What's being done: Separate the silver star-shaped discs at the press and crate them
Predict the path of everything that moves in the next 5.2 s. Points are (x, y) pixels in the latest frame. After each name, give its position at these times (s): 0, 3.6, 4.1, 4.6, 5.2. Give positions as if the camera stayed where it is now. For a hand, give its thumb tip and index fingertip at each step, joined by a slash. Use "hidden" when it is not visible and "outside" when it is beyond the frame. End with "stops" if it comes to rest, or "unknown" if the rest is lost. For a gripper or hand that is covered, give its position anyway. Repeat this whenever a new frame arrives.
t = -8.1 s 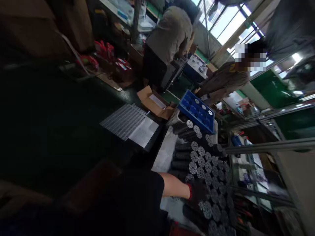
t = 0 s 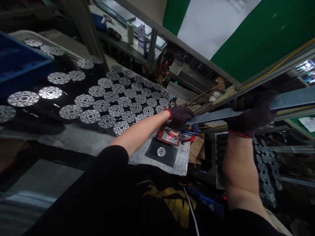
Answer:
long ribbed metal strip: (239, 112) (207, 110) stops
thin metal pick tool: (180, 157) (190, 149) (187, 143) (184, 136) (182, 135)
left hand: (189, 118)/(195, 118) (163, 141)/(163, 139) (179, 154)/(175, 158) (181, 154)/(180, 157) (178, 144)/(179, 138)
right hand: (276, 93)/(259, 102) (187, 154)/(184, 155) unknown

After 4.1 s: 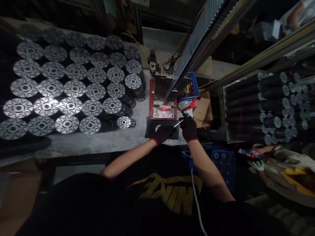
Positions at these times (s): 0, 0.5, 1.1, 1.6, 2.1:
thin metal pick tool: (183, 119) (177, 110) (174, 109) (175, 108) (172, 109)
left hand: (177, 129)/(174, 134) (180, 128)/(179, 131) (173, 119)/(173, 110) (173, 119)/(172, 111) (159, 111)/(156, 103)

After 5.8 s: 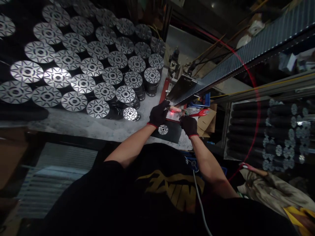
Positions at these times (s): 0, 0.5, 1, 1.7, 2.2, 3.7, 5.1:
thin metal pick tool: (181, 119) (181, 119) (175, 116) (166, 113) hidden (174, 119) (166, 117)
left hand: (167, 110)/(169, 102) (167, 111)/(169, 103) (161, 112)/(162, 106) (164, 109)/(166, 110) (162, 110)/(166, 111) (163, 112)/(167, 107) (163, 112)/(165, 109)

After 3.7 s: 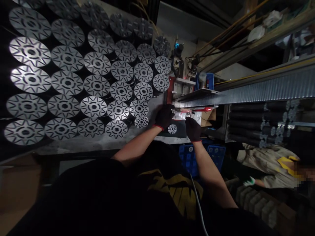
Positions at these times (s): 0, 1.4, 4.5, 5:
thin metal pick tool: (183, 118) (176, 118) (195, 122) (183, 112)
left hand: (172, 113)/(175, 107) (172, 114)/(174, 110) (173, 115)/(174, 114) (175, 115)/(173, 115)
right hand: (188, 120)/(186, 118) (176, 121)/(176, 122) (191, 122)/(186, 121) (185, 113)/(181, 112)

